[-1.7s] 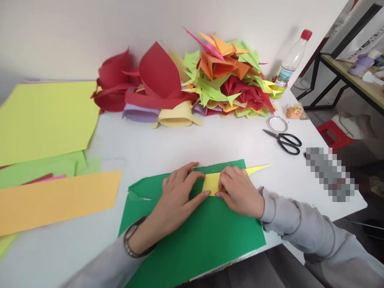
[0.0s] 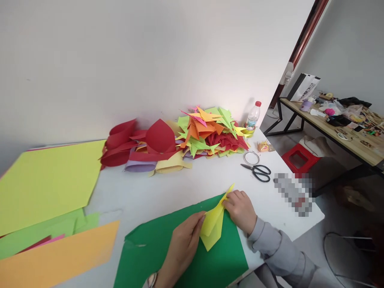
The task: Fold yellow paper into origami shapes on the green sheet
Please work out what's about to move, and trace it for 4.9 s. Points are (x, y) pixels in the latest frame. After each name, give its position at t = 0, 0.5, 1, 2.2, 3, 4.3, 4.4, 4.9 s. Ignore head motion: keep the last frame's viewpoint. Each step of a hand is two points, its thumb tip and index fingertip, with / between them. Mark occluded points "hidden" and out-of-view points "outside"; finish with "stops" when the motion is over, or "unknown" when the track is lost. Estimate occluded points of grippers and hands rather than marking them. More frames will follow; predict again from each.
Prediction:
yellow origami paper plane: (214, 222) (196, 217) (193, 200) (184, 176) (182, 204) (221, 164) (220, 163) (215, 169)
left hand: (204, 218)/(209, 216) (183, 202)/(184, 210) (180, 177)/(183, 187) (141, 154)/(161, 153) (168, 169)/(174, 170) (199, 181)/(192, 182) (201, 180)/(194, 183) (203, 179)/(195, 175)
right hand: (226, 201)/(223, 204) (213, 200)/(211, 202) (213, 181)/(207, 182) (189, 197)/(180, 192) (199, 204)/(191, 209) (195, 185)/(193, 171) (195, 182)/(191, 171) unknown

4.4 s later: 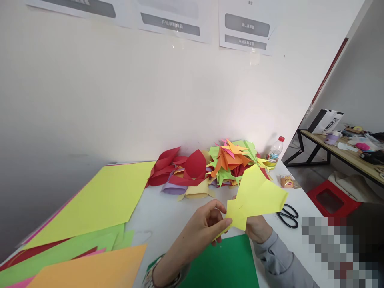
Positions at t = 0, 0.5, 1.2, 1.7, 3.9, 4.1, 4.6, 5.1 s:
yellow origami paper plane: (252, 200) (246, 206) (257, 206) (265, 201) (266, 215) (261, 208) (258, 212) (276, 210)
left hand: (234, 217)/(225, 218) (235, 215)/(227, 209) (238, 215)/(226, 225) (230, 224)/(230, 218) (226, 216)/(226, 221) (219, 217)/(215, 228) (214, 208)/(209, 221) (218, 207)/(219, 204)

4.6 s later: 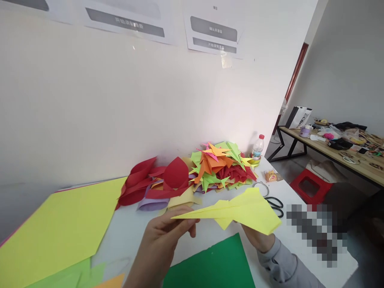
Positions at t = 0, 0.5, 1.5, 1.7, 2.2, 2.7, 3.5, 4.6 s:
yellow origami paper plane: (241, 210) (260, 205) (249, 162) stops
yellow paper sheet: (57, 230) (57, 230) (57, 230) (57, 230) (57, 230) (57, 230) (52, 235) outside
left hand: (196, 216)/(192, 231) (200, 214)/(202, 210) (193, 216)/(193, 219) (193, 216)/(194, 219) (226, 224)/(227, 233) (246, 250)/(245, 226) (97, 244)/(87, 242) outside
right hand: (252, 216)/(247, 204) (267, 209)/(264, 207) (254, 172)/(257, 169) (252, 178)/(253, 179) (218, 230)/(221, 237) (218, 242)/(217, 239) (216, 236)/(226, 243) (215, 236)/(227, 241)

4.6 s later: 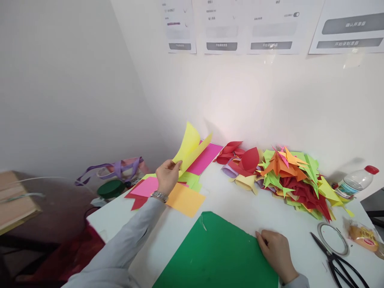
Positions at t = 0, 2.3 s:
yellow paper sheet: (188, 146) (248, 257)
magenta paper sheet: (205, 158) (193, 151)
left hand: (181, 160)/(178, 157) (180, 171)/(179, 165)
right hand: (257, 232)/(264, 248) (289, 275)/(302, 265)

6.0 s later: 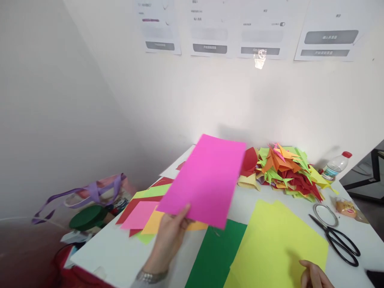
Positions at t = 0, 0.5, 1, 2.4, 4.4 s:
yellow paper sheet: (282, 248) (282, 248) (282, 248) (313, 247) outside
yellow paper sheet: (255, 220) (255, 220) hidden (283, 240) (186, 168)
magenta paper sheet: (207, 180) (190, 165) (206, 164) (206, 164) hidden
left hand: (192, 202)/(189, 199) (178, 165)/(178, 166) (220, 193)/(213, 188) (262, 252)/(259, 254) (165, 218)/(162, 221)

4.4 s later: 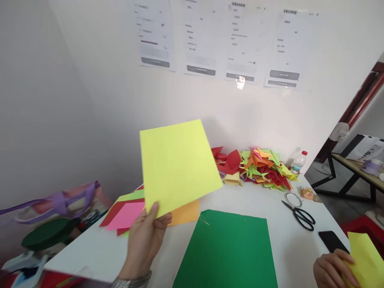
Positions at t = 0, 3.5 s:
yellow paper sheet: (366, 260) (324, 243)
yellow paper sheet: (178, 166) (188, 172)
left hand: (164, 202)/(160, 206) (197, 177)/(194, 182)
right hand: (342, 249)/(329, 248) (318, 260)/(315, 250)

